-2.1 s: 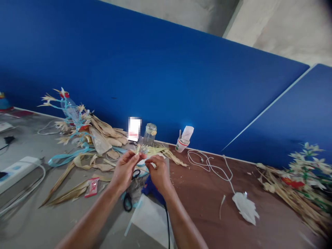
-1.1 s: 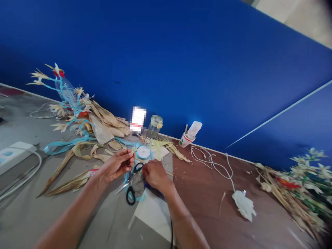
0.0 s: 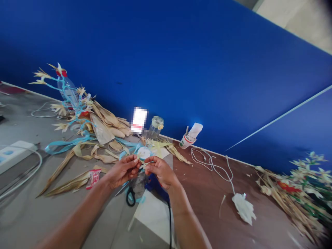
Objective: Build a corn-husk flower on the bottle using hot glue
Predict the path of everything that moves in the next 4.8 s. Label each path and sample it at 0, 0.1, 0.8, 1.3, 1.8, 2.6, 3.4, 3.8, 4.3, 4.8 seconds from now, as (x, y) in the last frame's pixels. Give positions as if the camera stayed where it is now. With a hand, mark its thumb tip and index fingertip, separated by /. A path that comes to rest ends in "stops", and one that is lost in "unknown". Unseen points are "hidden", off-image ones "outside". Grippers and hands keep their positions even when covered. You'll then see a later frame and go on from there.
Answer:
small corn-husk flower: (141, 162) (141, 161) (141, 160) (141, 160) (126, 151) (120, 146) (131, 153) (126, 150) (126, 149) (124, 149)
black-handled scissors: (130, 191) (130, 191) (130, 191) (130, 191) (130, 183) (144, 167) (150, 158) (155, 158) (150, 159) (141, 164)
left hand: (140, 160)/(137, 163) (140, 161)/(138, 163) (144, 164)/(139, 168) (145, 165)/(140, 168) (135, 153)/(129, 159) (123, 148)/(119, 151) (137, 155)/(137, 158) (134, 153)/(132, 155) (135, 153)/(133, 156) (132, 152)/(131, 155)
right hand: (145, 167)/(146, 163) (145, 167)/(146, 160) (148, 163)/(151, 152) (147, 164)/(150, 152) (135, 189)/(140, 188) (149, 174)/(150, 179) (156, 160)/(151, 160) (149, 165)/(150, 163) (152, 166)/(154, 165) (139, 170)/(140, 157)

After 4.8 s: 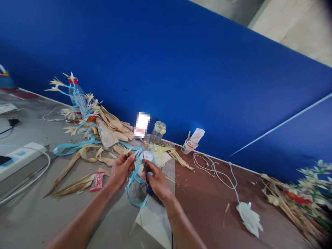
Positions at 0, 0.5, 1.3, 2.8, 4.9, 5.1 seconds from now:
small corn-husk flower: (128, 152) (128, 153) (132, 154) (131, 154) (132, 154) (137, 159)
black-handled scissors: (145, 167) (140, 171) (141, 168) (140, 171) (145, 169) (156, 161)
left hand: (136, 155)/(134, 158) (136, 156)/(135, 159) (139, 158)/(137, 159) (139, 157)/(136, 160) (137, 157)/(135, 159) (140, 162)/(137, 167)
right hand: (142, 173)/(143, 160) (138, 174)/(136, 165) (138, 171)/(136, 164) (138, 174)/(135, 167) (142, 170)/(143, 162) (147, 166)/(151, 155)

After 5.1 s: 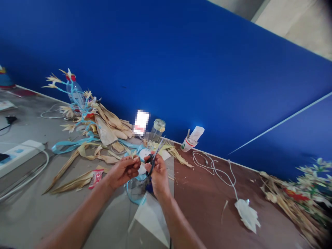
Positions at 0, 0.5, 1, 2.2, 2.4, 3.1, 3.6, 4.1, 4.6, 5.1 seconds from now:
small corn-husk flower: (135, 156) (142, 164) (141, 161) (130, 152) (130, 152) (129, 151) (133, 156) (135, 154) (134, 155) (140, 161)
black-handled scissors: (154, 158) (156, 157) (158, 158) (138, 166) (138, 167) (140, 170) (133, 182) (129, 186) (129, 185) (132, 183)
left hand: (139, 160)/(136, 164) (144, 166)/(144, 171) (148, 162)/(142, 168) (138, 154)/(134, 159) (138, 154)/(134, 159) (137, 154)/(134, 158) (138, 159)/(134, 163) (141, 158)/(136, 165) (141, 159)/(137, 164) (147, 163)/(143, 168)
right hand: (145, 164)/(150, 153) (147, 163)/(152, 154) (153, 160)/(156, 153) (138, 174)/(137, 164) (138, 174)/(136, 165) (139, 174)/(139, 169) (135, 183)/(136, 178) (135, 184)/(137, 181) (133, 185)/(134, 182) (145, 164)/(146, 165)

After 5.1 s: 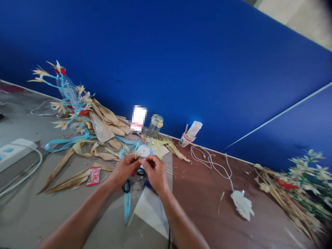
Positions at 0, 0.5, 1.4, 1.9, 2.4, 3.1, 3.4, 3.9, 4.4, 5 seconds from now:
small corn-husk flower: (138, 157) (137, 155) (129, 148) (129, 144) (136, 152) (144, 161) stops
left hand: (145, 159)/(141, 164) (140, 156)/(144, 157) (133, 151)/(132, 153) (132, 151)/(128, 152) unknown
right hand: (144, 160)/(144, 162) (151, 157)/(151, 161) (130, 173)/(132, 176) (151, 159)/(151, 161) (158, 157)/(156, 160) (150, 157)/(150, 161) (149, 158)/(149, 162) (148, 159)/(149, 164) stops

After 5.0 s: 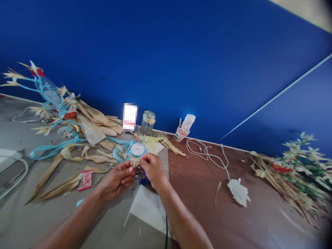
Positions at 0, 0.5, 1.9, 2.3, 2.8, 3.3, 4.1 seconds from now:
small corn-husk flower: (135, 163) (134, 163) (133, 161) (126, 157) (123, 157) (122, 156) (125, 159)
blue hot glue gun: (145, 180) (145, 180) (145, 180) (145, 180) (148, 179) (160, 174) (141, 179)
left hand: (135, 169)/(135, 168) (133, 168)/(132, 168) (132, 165)/(130, 165) (128, 162)/(126, 162) stops
right hand: (138, 159)/(140, 164) (137, 158)/(138, 164) (138, 158)/(139, 164) (146, 165)/(146, 166) (152, 187)/(152, 177) (155, 185)/(155, 174) (138, 187)/(138, 183)

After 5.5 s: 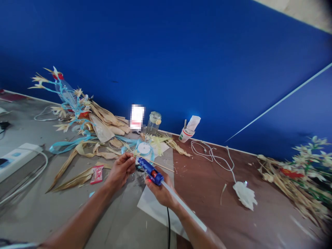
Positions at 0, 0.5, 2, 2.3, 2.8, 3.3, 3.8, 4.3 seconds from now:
small corn-husk flower: (135, 156) (135, 156) (138, 159) stops
blue hot glue gun: (151, 172) (150, 172) (151, 179) stops
left hand: (136, 157)/(133, 158) (136, 157)/(133, 158) (137, 162)/(135, 161) (137, 164)/(136, 163) (139, 165)/(137, 166) (139, 165)/(138, 163) stops
right hand: (147, 179)/(148, 178) (147, 179)/(148, 179) (151, 165)/(148, 167) (142, 162)/(143, 163) (143, 159)/(145, 164) (143, 160)/(146, 163) (142, 163)/(142, 163) (142, 167)/(137, 165)

